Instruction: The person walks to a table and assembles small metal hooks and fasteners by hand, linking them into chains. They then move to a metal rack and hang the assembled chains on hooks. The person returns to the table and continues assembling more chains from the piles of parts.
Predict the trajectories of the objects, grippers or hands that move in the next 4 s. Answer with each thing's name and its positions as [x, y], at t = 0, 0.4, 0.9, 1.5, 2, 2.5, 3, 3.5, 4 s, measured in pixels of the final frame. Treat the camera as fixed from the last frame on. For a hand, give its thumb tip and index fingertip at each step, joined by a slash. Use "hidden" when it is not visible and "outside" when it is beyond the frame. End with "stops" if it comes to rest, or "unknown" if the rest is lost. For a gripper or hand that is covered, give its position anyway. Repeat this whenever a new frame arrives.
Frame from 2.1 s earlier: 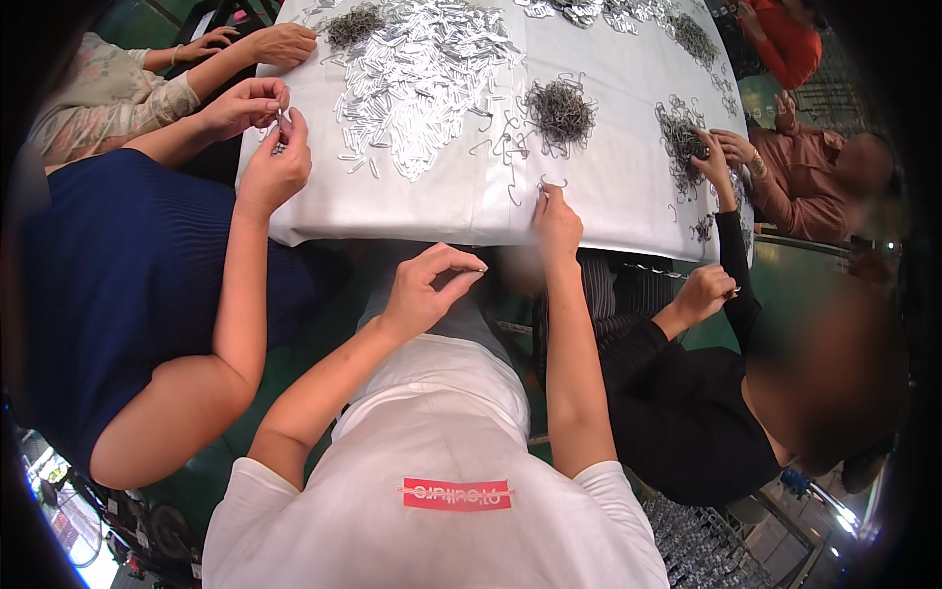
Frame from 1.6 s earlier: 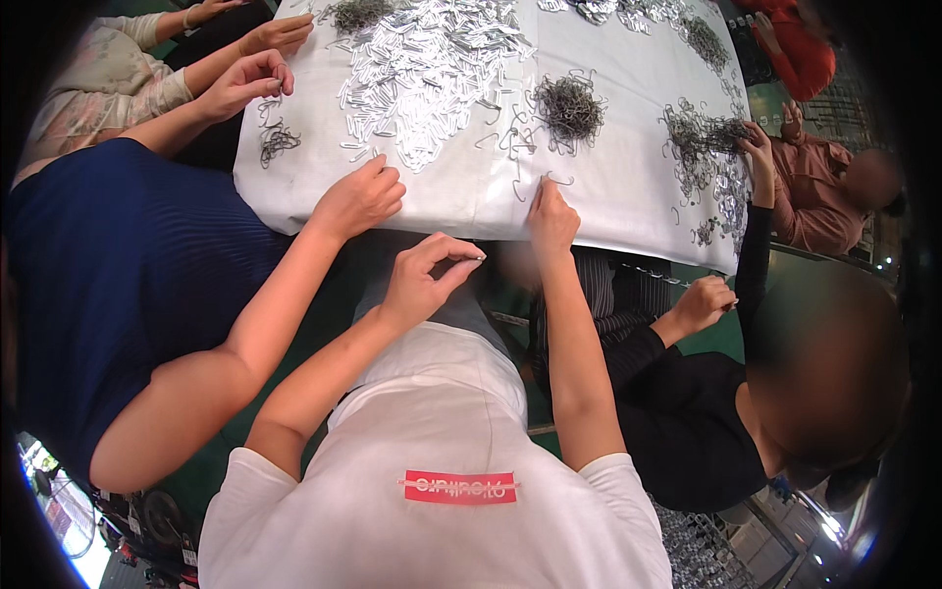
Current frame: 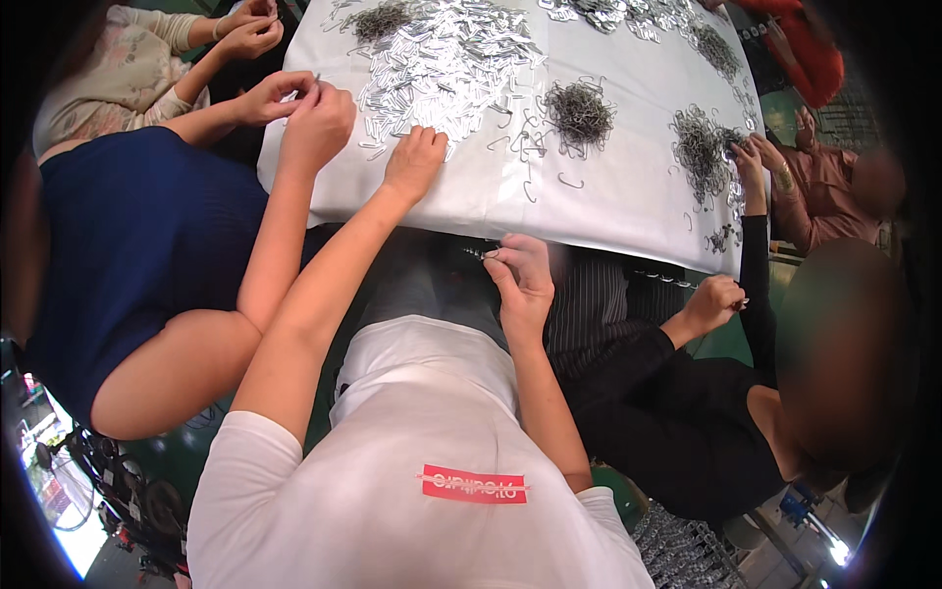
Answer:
chain of metal hooks and clips: [480, 253] [475, 247] [480, 231] [481, 244] [477, 235] [483, 239] [481, 243] [481, 239] [497, 228]
left hand: [436, 152]/[440, 146] [477, 200]/[481, 191] [472, 230]/[478, 219] [472, 249]/[479, 237] [467, 242]/[474, 229] [475, 245]/[482, 230] [427, 156]/[425, 146] [437, 147]/[436, 141] [488, 227]/[491, 214]
right hand: [487, 262]/[493, 257] [478, 253]/[483, 246] [473, 246]/[478, 241] [501, 145]/[511, 155] [505, 169]/[504, 173] [500, 241]/[500, 238] [501, 248]/[506, 249] [492, 246]/[497, 242] [490, 244]/[495, 240]

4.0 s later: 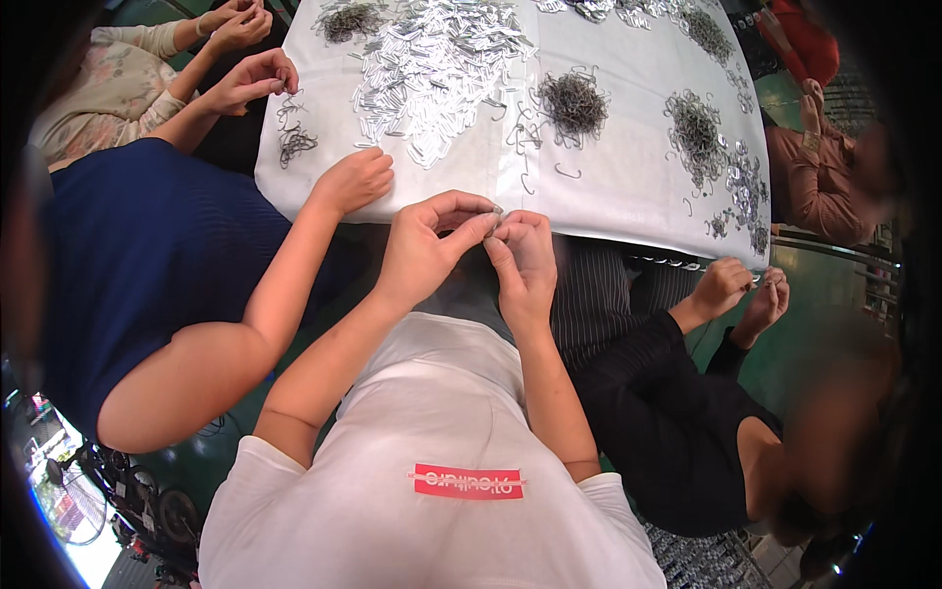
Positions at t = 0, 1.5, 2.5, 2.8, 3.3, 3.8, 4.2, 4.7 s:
chain of metal hooks and clips: [495, 224] [470, 226] [453, 278] [418, 305] [282, 409] [193, 487] [154, 489] [125, 463]
left hand: [485, 223]/[488, 211] [472, 236]/[475, 220] [391, 258]/[397, 235] [299, 254]/[309, 239] [296, 311]/[301, 303] [147, 456]/[136, 443] [131, 467]/[120, 449] [109, 442]/[99, 428]
right hand: [488, 240]/[493, 236] [557, 132]/[551, 136] [478, 271]/[483, 266] [462, 308]/[462, 310] [314, 422]/[310, 418] [187, 491]/[192, 480] [134, 474]/[133, 470] [84, 444]/[83, 442]

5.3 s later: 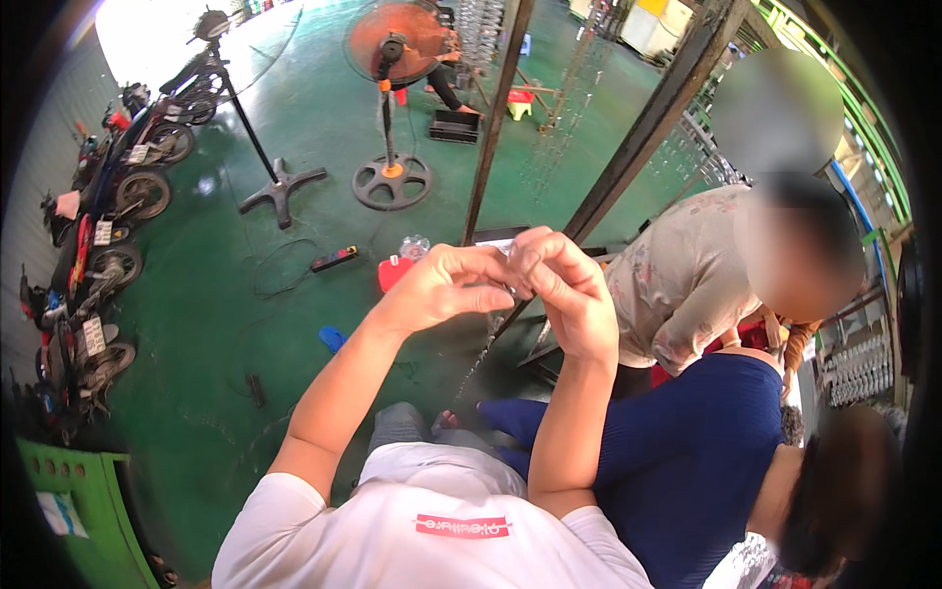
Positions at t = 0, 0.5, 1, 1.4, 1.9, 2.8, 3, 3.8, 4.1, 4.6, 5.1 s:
chain of metal hooks and clips: [490, 339] [513, 189] [576, 86] [604, 76] [625, 75] [598, 65] [604, 68] [604, 190] [592, 174] [593, 178] [597, 187]
left hand: [508, 308]/[521, 292] [528, 156]/[533, 151] [601, 48]/[607, 52] [630, 34]/[635, 39] [637, 23]/[635, 20] [576, 45]/[582, 48] [575, 50]/[581, 53] [444, 181]/[449, 181] [424, 211]/[428, 210] [420, 222]/[425, 222] [439, 231]/[442, 228]
right hand: [534, 269]/[529, 272] [557, 128]/[554, 116] [695, 82]/[688, 79] [643, 22]/[641, 26] outside/[662, 5] outside outside [564, 246]/[566, 228] [546, 229]/[549, 227] [540, 237]/[543, 227] [544, 240]/[545, 232]

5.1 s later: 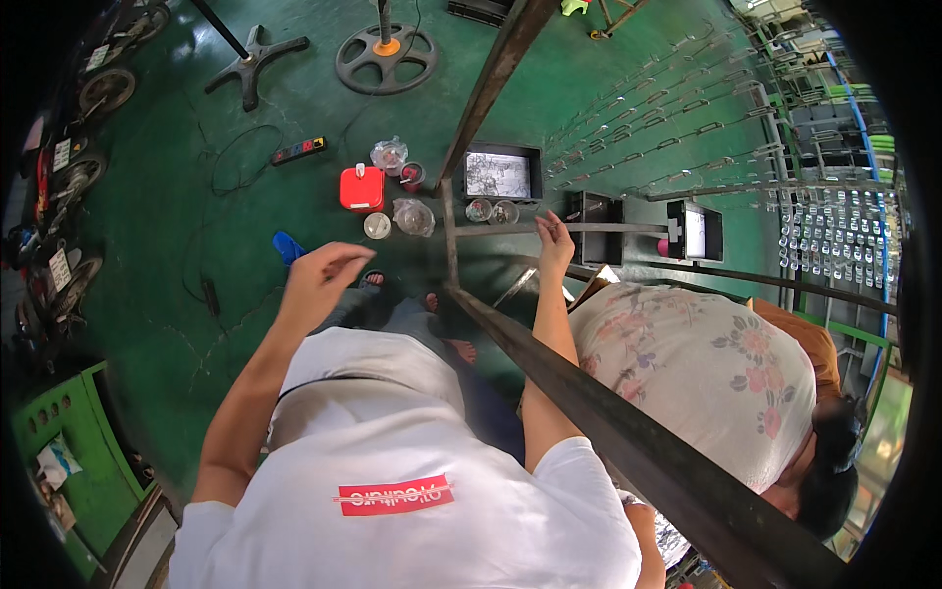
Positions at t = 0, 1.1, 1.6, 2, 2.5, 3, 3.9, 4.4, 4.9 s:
chain of metal hooks and clips: [640, 183] [645, 179] [656, 206] [661, 210] [671, 207] [665, 203] hidden hidden hidden
left hand: [361, 263]/[369, 254] [525, 237]/[526, 228] [530, 235]/[531, 228] [534, 239]/[535, 230] [537, 241]/[538, 234] [538, 241]/[539, 235] [430, 277]/[434, 272] [367, 468]/[370, 477] [367, 581]/[368, 588]
right hand: [540, 226]/[546, 212] [531, 246]/[537, 216] [533, 243]/[544, 217] [537, 252]/[551, 218] [540, 250]/[558, 223] [542, 250]/[562, 225] [509, 381]/[531, 372] [402, 496]/[416, 493] [363, 583]/[372, 584]

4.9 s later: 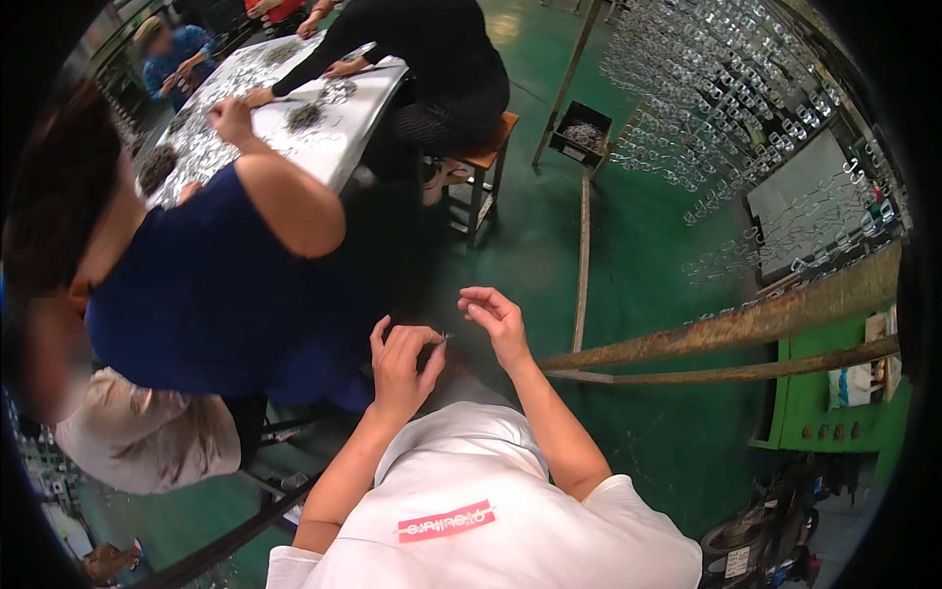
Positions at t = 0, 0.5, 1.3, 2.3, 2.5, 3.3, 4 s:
short chain of metal hooks and clips: hidden hidden [351, 155] [327, 118] [326, 118] [304, 116] [281, 125]
left hand: [437, 348]/[436, 343] [451, 228]/[449, 217] [351, 161]/[345, 155] [296, 214]/[290, 212] [298, 210]/[291, 209] [301, 115]/[299, 115] [283, 130]/[278, 126]
right hand: [471, 306]/[463, 291] [477, 170]/[472, 160] [364, 157]/[359, 149] [329, 118]/[328, 112] [327, 118]/[326, 114] [311, 125]/[312, 121] [314, 144]/[319, 146]

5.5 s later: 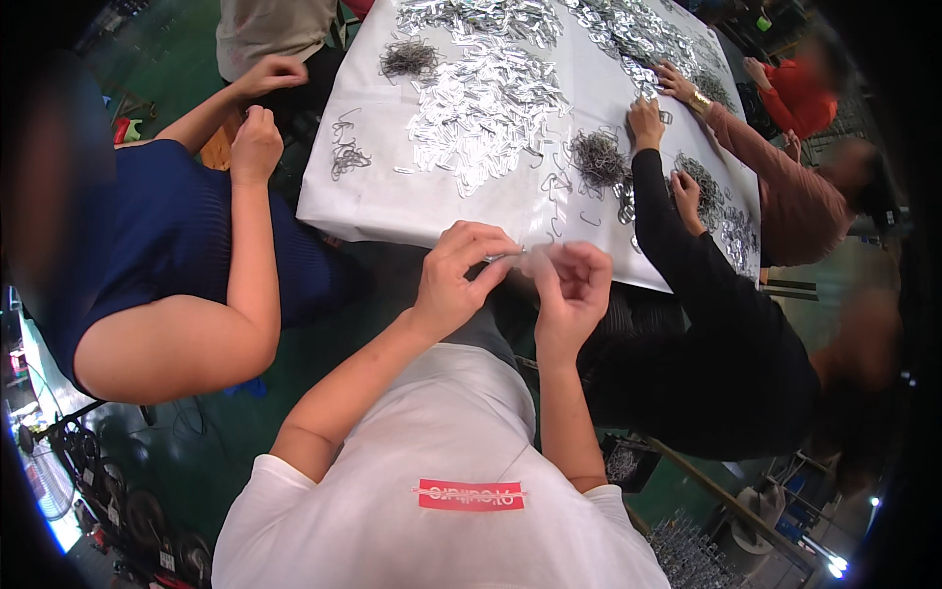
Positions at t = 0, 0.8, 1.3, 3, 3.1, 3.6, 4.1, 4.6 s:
short chain of metal hooks and clips: [515, 256] [526, 279] [498, 288] [490, 273] [490, 274] [479, 284] [479, 278] [485, 274]
bent wire hook: hidden hidden hidden hidden hidden hidden [562, 208] [501, 283]
left hand: [505, 262]/[510, 248] [450, 179]/[447, 172] [489, 219]/[492, 201] [482, 280]/[489, 264] [482, 282]/[489, 266] [471, 290]/[478, 277] [473, 284]/[479, 266] [481, 280]/[479, 251]
right hand: [539, 258]/[566, 245] [528, 292]/[545, 282] [503, 297]/[517, 291] [551, 182]/[550, 186] [554, 182]/[554, 186] [542, 186]/[547, 191] [553, 207]/[557, 205] [513, 274]/[513, 272]

